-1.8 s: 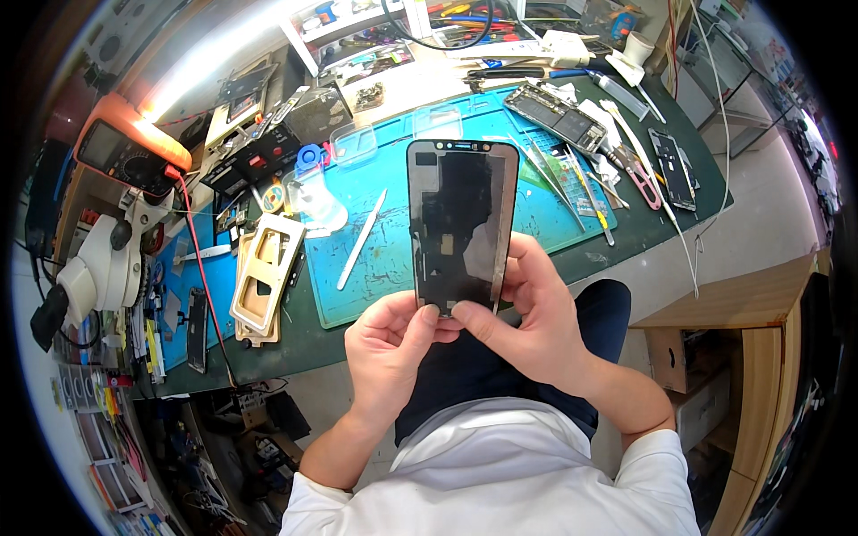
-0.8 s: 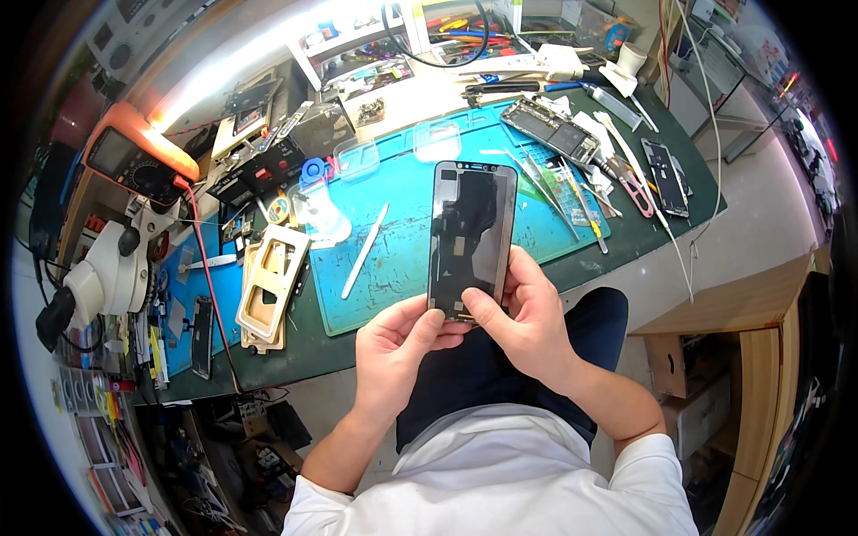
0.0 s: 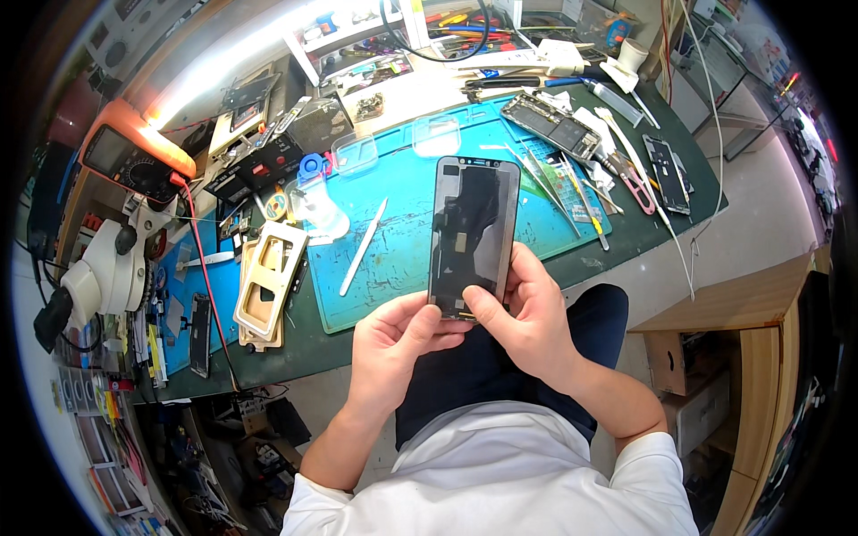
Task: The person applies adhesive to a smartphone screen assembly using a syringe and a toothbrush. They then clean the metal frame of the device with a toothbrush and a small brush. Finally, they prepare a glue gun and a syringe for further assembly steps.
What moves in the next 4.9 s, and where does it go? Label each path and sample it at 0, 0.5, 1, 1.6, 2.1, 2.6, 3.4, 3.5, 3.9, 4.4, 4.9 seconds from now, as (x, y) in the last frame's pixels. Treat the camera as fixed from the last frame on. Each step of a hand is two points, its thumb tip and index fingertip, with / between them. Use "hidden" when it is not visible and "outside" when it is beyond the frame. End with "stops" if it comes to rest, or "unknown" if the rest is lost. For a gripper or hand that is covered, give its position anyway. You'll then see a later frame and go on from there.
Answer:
black smartphone screen assembly: (473, 237) (485, 261) (474, 278) (482, 228) stops
thin phone bezel frame: hidden hidden hidden (135, 328) (136, 328) (262, 388) (392, 347) (397, 346) (397, 346) (393, 335) (402, 319)
left hand: (434, 307)/(446, 291) (450, 327)/(457, 316) (478, 335)/(482, 324) (158, 350)/(145, 349) (150, 353)/(119, 347) (268, 426)/(210, 354) (324, 343)/(320, 292) (324, 341)/(323, 292) (320, 338)/(320, 292) (334, 350)/(338, 349) (325, 329)/(330, 308)
right hand: (469, 295)/(469, 256) (486, 300)/(480, 272) (504, 299)/(497, 276) (535, 218)/(528, 186) (565, 210)/(565, 181) (336, 357)/(326, 335) (481, 341)/(458, 325) (481, 340)/(458, 326) (480, 337)/(455, 329) (477, 365)/(462, 345) (482, 356)/(488, 303)

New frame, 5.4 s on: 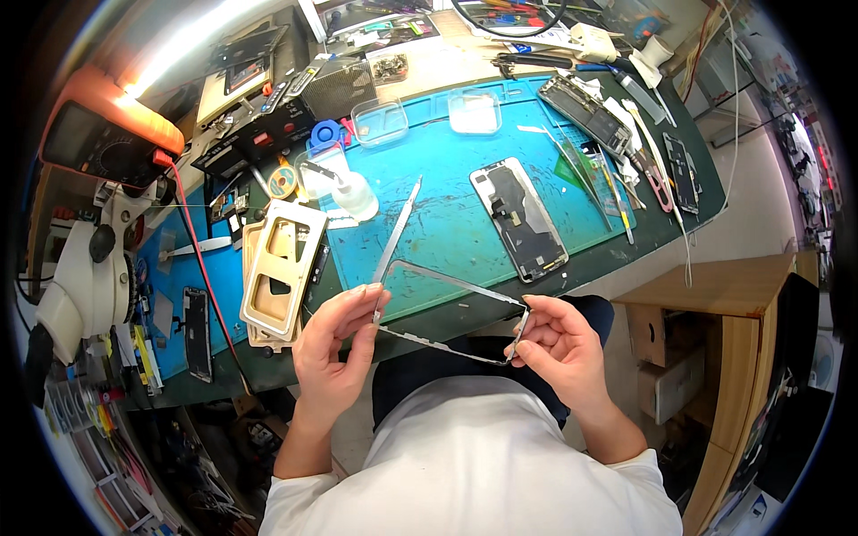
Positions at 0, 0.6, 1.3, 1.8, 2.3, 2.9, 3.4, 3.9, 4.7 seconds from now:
thin phone bezel frame: (449, 314) (447, 322) (441, 369) (436, 383) (436, 377) (443, 382) (446, 390) (448, 377) (464, 391)
left hand: (369, 325)/(362, 288) (372, 325)/(362, 286) (426, 332)/(418, 298) (446, 346)/(429, 302) (444, 348)/(406, 287) (443, 353)/(403, 287) (447, 353)/(420, 296) (424, 351)/(417, 335) (433, 365)/(429, 354)
right hand: (521, 348)/(523, 299) (522, 347)/(522, 318) (477, 372)/(470, 336) (462, 351)/(461, 339) (463, 347)/(460, 337) (461, 351)/(458, 341) (464, 349)/(462, 335) (458, 349)/(459, 331) (450, 359)/(452, 353)

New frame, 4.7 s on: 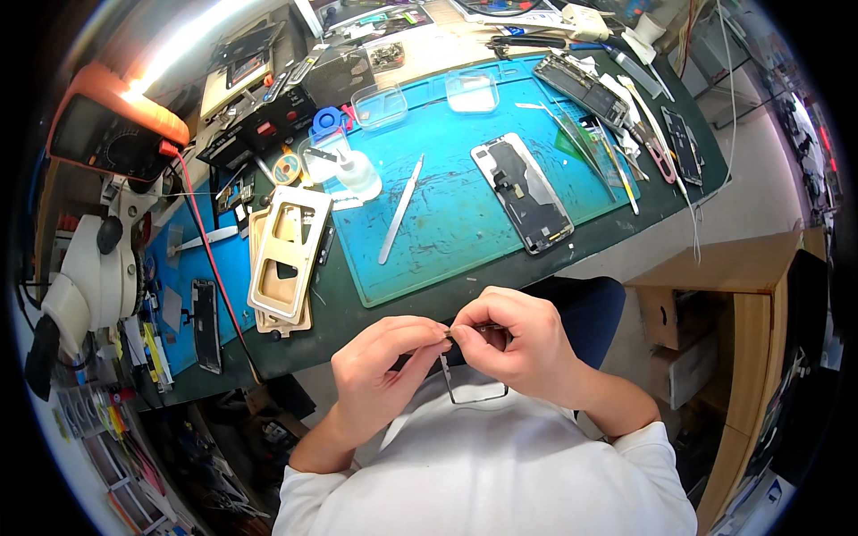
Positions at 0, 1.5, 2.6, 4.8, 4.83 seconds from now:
thin phone bezel frame: (473, 364) (471, 359) (460, 355) (419, 276) (407, 274)
left hand: (442, 342)/(437, 330) (431, 340)/(424, 326) (439, 329)/(437, 324) (374, 275)/(403, 241) (365, 267)/(397, 239)
right hand: (458, 334)/(461, 328) (456, 334)/(454, 330) (463, 335)/(458, 320) (456, 343)/(449, 309) (467, 342)/(465, 308)

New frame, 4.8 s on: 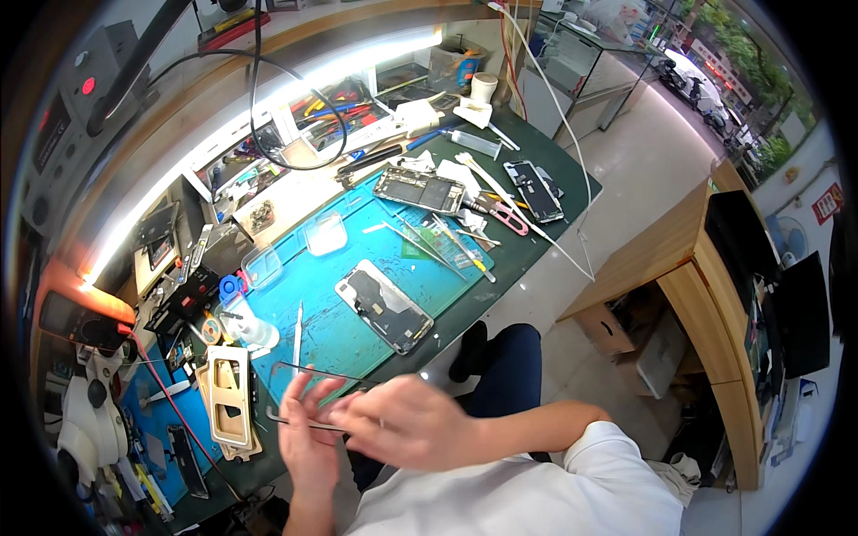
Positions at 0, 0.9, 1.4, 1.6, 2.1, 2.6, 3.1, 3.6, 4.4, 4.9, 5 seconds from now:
black smartphone screen assembly: (383, 306) (383, 306) (383, 306) (383, 306) (383, 306) (383, 306) (383, 306) (372, 306) (404, 289) (379, 205) (375, 207)
thin phone bezel frame: (315, 397) (327, 370) (329, 379) (331, 384) (336, 378) (338, 380) (334, 380) (336, 382) (362, 367) (351, 348) (351, 348)
opened phone body with exposed internals: (418, 190) (418, 190) (414, 183) (432, 149) (201, 256) (149, 260) stops
left hand: (280, 400)/(301, 371) (328, 379)/(299, 338) (346, 420)/(298, 363) (344, 419)/(299, 367) (372, 407)/(309, 373) (375, 414)/(309, 378) (359, 415)/(307, 373) (354, 413)/(300, 370) (381, 395)/(328, 345) (332, 411)/(284, 392) (297, 441)/(278, 433)
right hand: (364, 437)/(344, 415) (480, 203)/(485, 197) (429, 206)/(440, 158) (447, 173)/(458, 134) (235, 274)/(238, 218) (166, 279)/(154, 229) (273, 198)/(265, 158) (391, 360)/(395, 291) (444, 316)/(428, 244) (398, 230)/(402, 169) (390, 233)/(396, 174)

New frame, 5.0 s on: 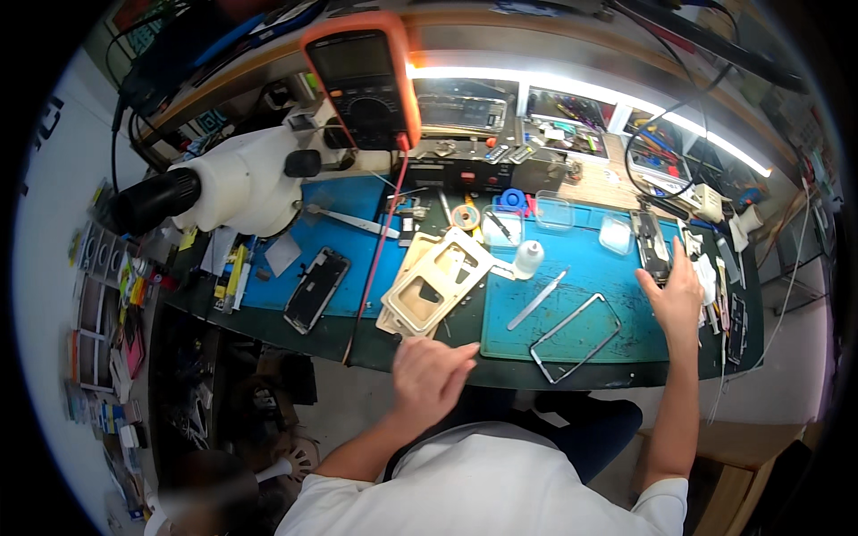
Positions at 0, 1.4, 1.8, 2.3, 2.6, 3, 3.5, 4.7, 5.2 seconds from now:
small translucent squeeze bottle: (528, 259) (525, 258) (564, 335) (592, 400) (597, 396) (597, 403) (592, 383) (544, 256) (544, 256)
white toothbrush: hidden (638, 429) (598, 438) (591, 455) (594, 457) (597, 455) (595, 456) (582, 402) (633, 379)
left hand: (473, 365)/(470, 347) (517, 272)/(508, 216) (541, 343)/(572, 309) (564, 393)/(598, 386) (569, 391)/(601, 383) (570, 397)/(602, 390) (561, 376)/(599, 367) (532, 385)/(545, 315) (535, 389)/(541, 315)
right hand: (644, 274)/(679, 237) (637, 435)/(622, 419) (611, 457)/(596, 425) (602, 464)/(584, 436) (605, 465)/(589, 436) (606, 464)/(590, 435) (608, 467)/(590, 438) (602, 428)/(597, 399) (644, 406)/(644, 377)

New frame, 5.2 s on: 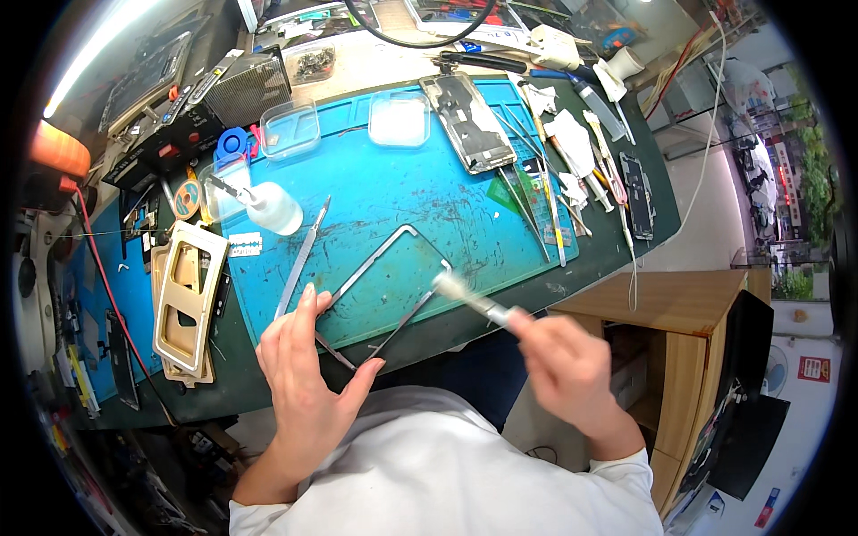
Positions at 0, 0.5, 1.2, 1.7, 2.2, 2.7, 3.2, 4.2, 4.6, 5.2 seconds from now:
thin phone bezel frame: (382, 296) (405, 315) (402, 301) (405, 302) (405, 297) (409, 297) (415, 295) (408, 262) (406, 258) (401, 263)
white toothbrush: (499, 314) (521, 308) (513, 273) (527, 277) (510, 278) (403, 303) (399, 325) (426, 340) (459, 357) (506, 340)
left hand: (368, 365)/(309, 288) (359, 365)/(350, 279) (359, 354)/(355, 260) (361, 354)/(358, 260) (365, 348)/(340, 251) (374, 355)/(295, 243) (373, 356)/(313, 245) (344, 326)/(349, 309) (344, 326)/(349, 308) (345, 330)/(345, 301)
right hand: (529, 340)/(511, 311) (556, 323)/(537, 301) (557, 296)/(533, 270) (558, 305)/(540, 276) (540, 308)/(523, 275) (461, 334)/(414, 299) (463, 348)/(421, 329) (480, 361)/(446, 334) (514, 380)/(478, 352) (539, 365)/(524, 337)

